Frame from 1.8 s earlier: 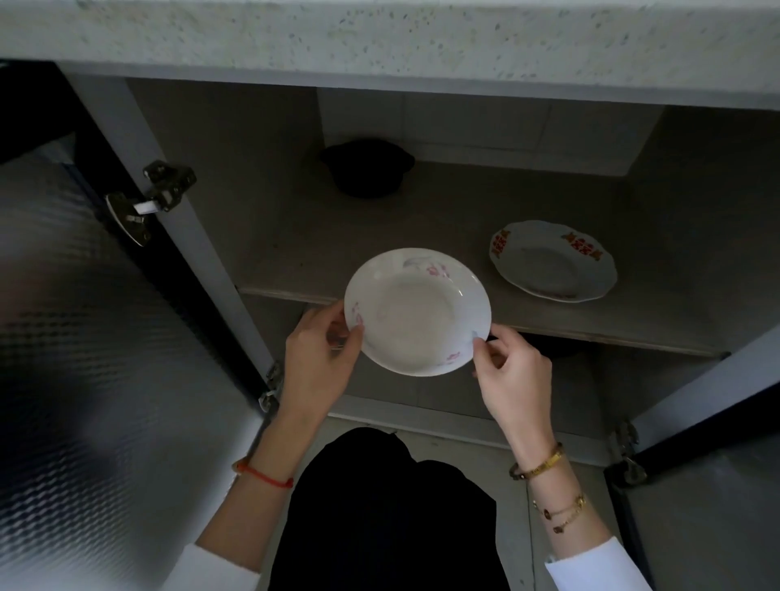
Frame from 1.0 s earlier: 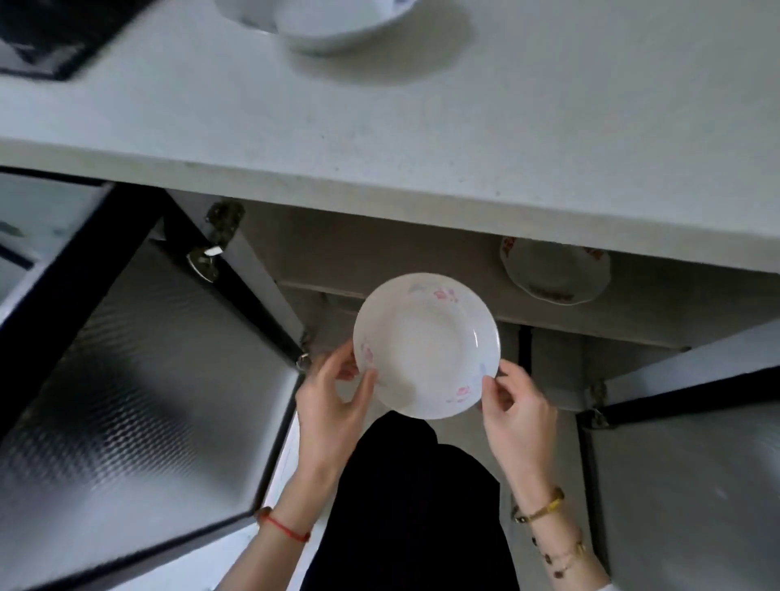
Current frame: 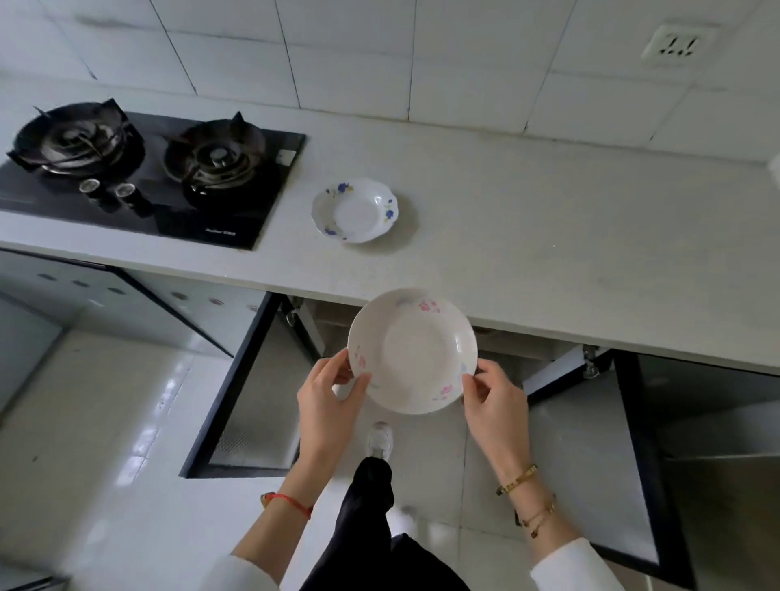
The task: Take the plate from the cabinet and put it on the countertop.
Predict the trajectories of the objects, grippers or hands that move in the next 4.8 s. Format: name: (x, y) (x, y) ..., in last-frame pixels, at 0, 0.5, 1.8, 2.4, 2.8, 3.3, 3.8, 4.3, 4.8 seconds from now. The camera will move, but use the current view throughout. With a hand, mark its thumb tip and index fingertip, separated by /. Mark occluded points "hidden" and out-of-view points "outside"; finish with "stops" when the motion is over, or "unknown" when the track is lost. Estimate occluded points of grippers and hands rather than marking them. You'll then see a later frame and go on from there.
white plate with pink flowers: (412, 351) (440, 264) (446, 234) stops
left hand: (366, 377)/(359, 353) (400, 272)/(396, 251) (417, 225)/(412, 234) (401, 208)/(396, 193) (399, 197)/(395, 179) (401, 206)/(400, 185) (443, 269)/(440, 244) (469, 368)/(465, 337) (459, 372)/(457, 350)
right hand: (465, 376)/(466, 367) (485, 279)/(489, 275) (483, 236)/(488, 235) (487, 221)/(501, 209) (487, 198)/(505, 181) (504, 213)/(525, 194) (568, 287)/(587, 261) (597, 383)/(612, 354) (556, 380)/(566, 359)

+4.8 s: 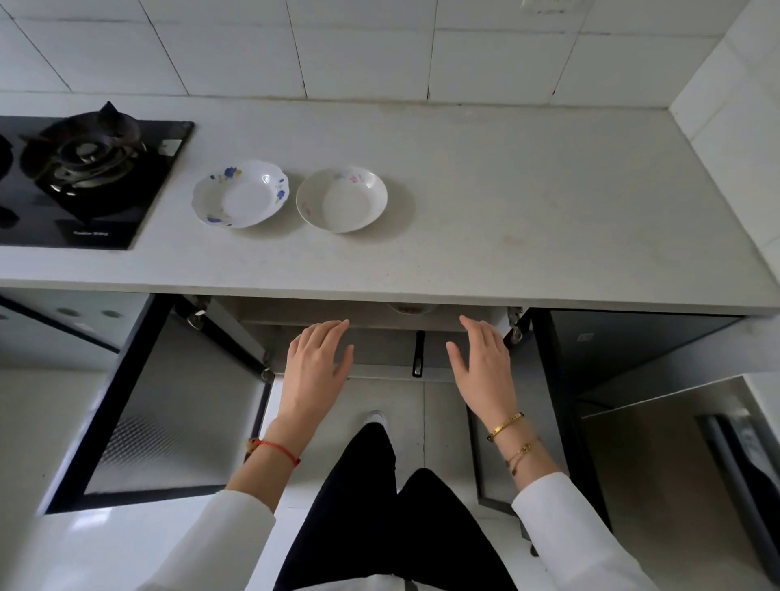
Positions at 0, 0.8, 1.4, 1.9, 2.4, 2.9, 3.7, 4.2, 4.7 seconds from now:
scalloped plate with red and orange pattern: (413, 307) (413, 307) (413, 307) (408, 300) (407, 307) (399, 339) (390, 344) (383, 344) (388, 398)
left hand: (346, 349)/(342, 325) (366, 330)/(366, 317) (374, 309)/(368, 293) (383, 290)/(378, 290) (382, 305)/(379, 302) (372, 337)/(373, 331) (363, 344)/(359, 331) (353, 364)/(347, 344) (341, 425)/(332, 398)
right hand: (451, 343)/(463, 320) (428, 329)/(436, 319) (434, 308)/(444, 297) (435, 295)/(442, 291) (435, 306)/(439, 304) (427, 339)/(429, 336) (420, 346)/(424, 336) (419, 358)/(423, 346) (437, 417)/(440, 407)

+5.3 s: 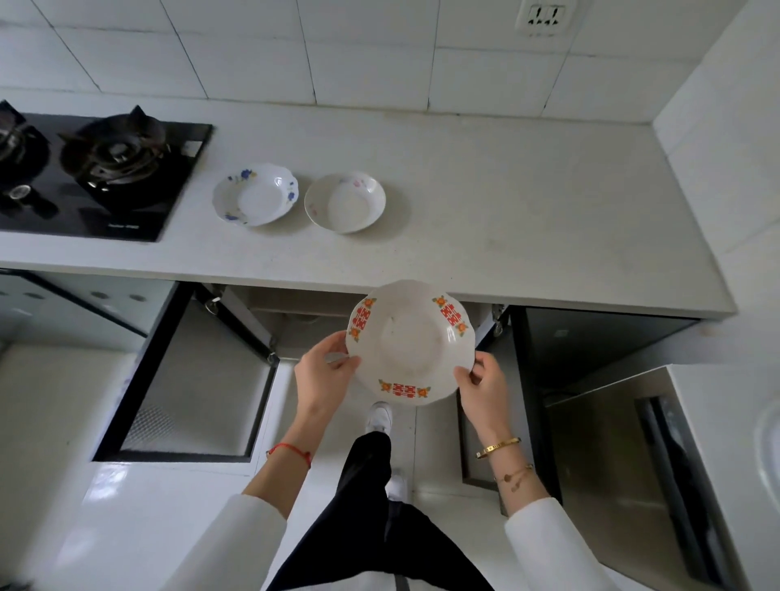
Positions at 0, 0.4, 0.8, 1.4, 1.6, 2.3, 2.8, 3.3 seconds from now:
scalloped plate with red and orange pattern: (409, 342) (418, 292) (416, 235) (423, 188) (430, 183) (433, 197) (434, 200) (436, 205)
left hand: (357, 360)/(356, 336) (368, 304)/(362, 281) (371, 241)/(366, 226) (381, 197)/(375, 182) (390, 190)/(384, 177) (397, 209)/(392, 195) (399, 212)/(400, 200) (403, 213)/(402, 203)
right hand: (456, 368)/(465, 356) (463, 317)/(469, 308) (456, 256)/(465, 250) (460, 209)/(465, 203) (469, 203)/(472, 198) (470, 214)/(472, 211) (470, 219)/(473, 214) (470, 225)/(474, 222)

